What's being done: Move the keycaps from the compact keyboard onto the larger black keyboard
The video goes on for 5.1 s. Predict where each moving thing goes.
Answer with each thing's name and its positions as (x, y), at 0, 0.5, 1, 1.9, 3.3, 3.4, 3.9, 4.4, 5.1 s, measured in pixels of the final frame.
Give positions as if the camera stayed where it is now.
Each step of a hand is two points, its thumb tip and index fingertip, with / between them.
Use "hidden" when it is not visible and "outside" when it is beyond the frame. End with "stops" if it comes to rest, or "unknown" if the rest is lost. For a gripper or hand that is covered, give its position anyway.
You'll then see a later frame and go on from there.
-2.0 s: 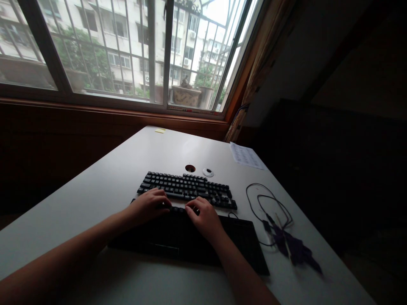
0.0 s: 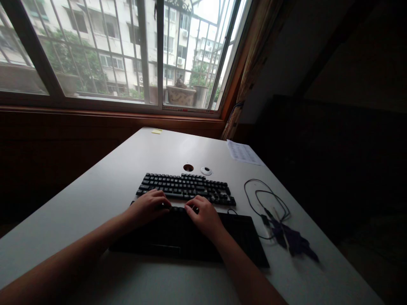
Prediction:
small black keycap: (183, 175) (183, 175) (183, 175) (182, 173) (193, 209) stops
left hand: (167, 210)/(170, 208) (167, 210)/(170, 208) (168, 208)/(170, 207) (182, 174)/(182, 173) (191, 212)/(193, 209) stops
right hand: (187, 207)/(186, 209) (187, 207)/(186, 209) (193, 204)/(187, 204) (203, 192)/(199, 193) (216, 186)/(212, 185) (216, 186)/(211, 186) (214, 187)/(209, 187) stops

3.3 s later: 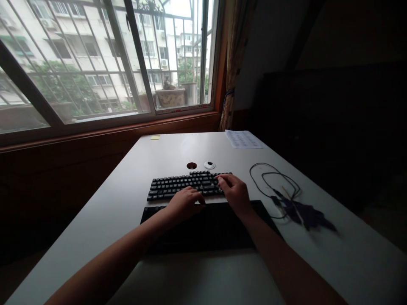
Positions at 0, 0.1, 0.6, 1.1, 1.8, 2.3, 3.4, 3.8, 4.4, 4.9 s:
left hand: (203, 208)/(204, 205) (202, 207)/(203, 205) (203, 207)/(204, 206) (202, 206)/(204, 205) (203, 207)/(204, 205) (204, 208)/(204, 205) (187, 210)/(190, 207) stops
right hand: (220, 178)/(217, 178) (220, 178)/(216, 179) (219, 180)/(214, 180) (218, 180)/(214, 181) (218, 180)/(214, 180) (217, 181)/(213, 183) (203, 204)/(203, 205) (204, 204)/(203, 205) (203, 205)/(203, 205) (205, 201)/(203, 204)

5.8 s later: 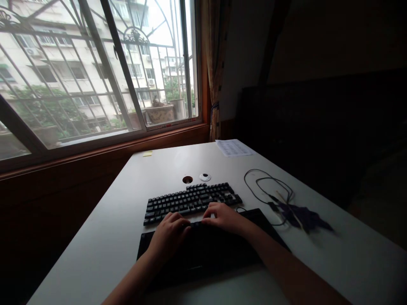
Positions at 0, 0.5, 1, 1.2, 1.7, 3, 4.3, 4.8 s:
small black keycap: (188, 187) (188, 187) (188, 187) (188, 187) (187, 186) (196, 222) (205, 222) (205, 222)
left hand: (187, 227)/(190, 225) (187, 226)/(190, 224) (181, 191)/(181, 192) (183, 187)/(184, 187) (187, 188)/(187, 188) (195, 223)/(194, 221) (188, 229)/(190, 224) (189, 230)/(191, 225)
right hand: (202, 221)/(203, 221) (202, 221)/(203, 221) (204, 211)/(204, 218) (207, 203)/(207, 211) (213, 194)/(212, 203) (200, 227)/(195, 221) (214, 221)/(212, 220) (213, 224)/(212, 222)

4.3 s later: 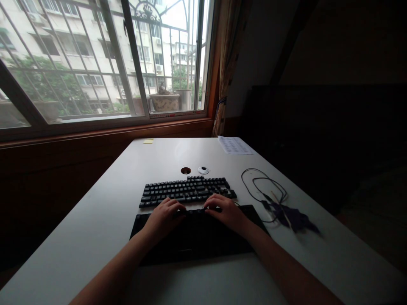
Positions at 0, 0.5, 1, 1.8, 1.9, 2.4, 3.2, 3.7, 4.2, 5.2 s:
left hand: (182, 217)/(184, 213) (182, 217)/(185, 213) (182, 217)/(184, 213) (182, 216)/(184, 213) (182, 216)/(184, 213) (182, 217)/(184, 213) (182, 217)/(184, 213) (182, 216)/(184, 213) (181, 200)/(183, 199) (188, 178)/(188, 177)
right hand: (208, 212)/(206, 210) (207, 214)/(206, 212) (206, 214)/(207, 214) (207, 214)/(204, 210) (207, 213)/(203, 209) (207, 215)/(203, 215) (209, 210)/(205, 211) (208, 213)/(203, 212) (212, 205)/(206, 204) (222, 196)/(216, 199)

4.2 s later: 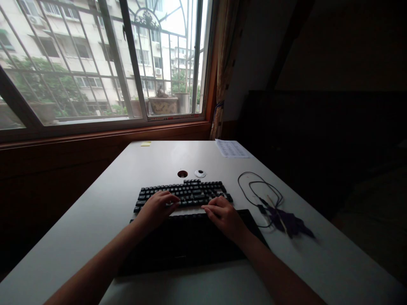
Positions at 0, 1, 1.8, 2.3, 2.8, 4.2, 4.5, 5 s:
small black keycap: (185, 181) (184, 180) (182, 175) (201, 212) (203, 214) stops
left hand: (177, 204)/(179, 203) (184, 181)/(185, 181) (184, 176)/(182, 176) (201, 215)/(202, 212) (202, 218)/(203, 214) (179, 221)/(182, 217) stops
right hand: (207, 210)/(202, 209) (218, 201)/(212, 203) (220, 199)/(213, 201) (222, 198)/(215, 199) (222, 198)/(215, 199) (206, 216)/(211, 224) stops

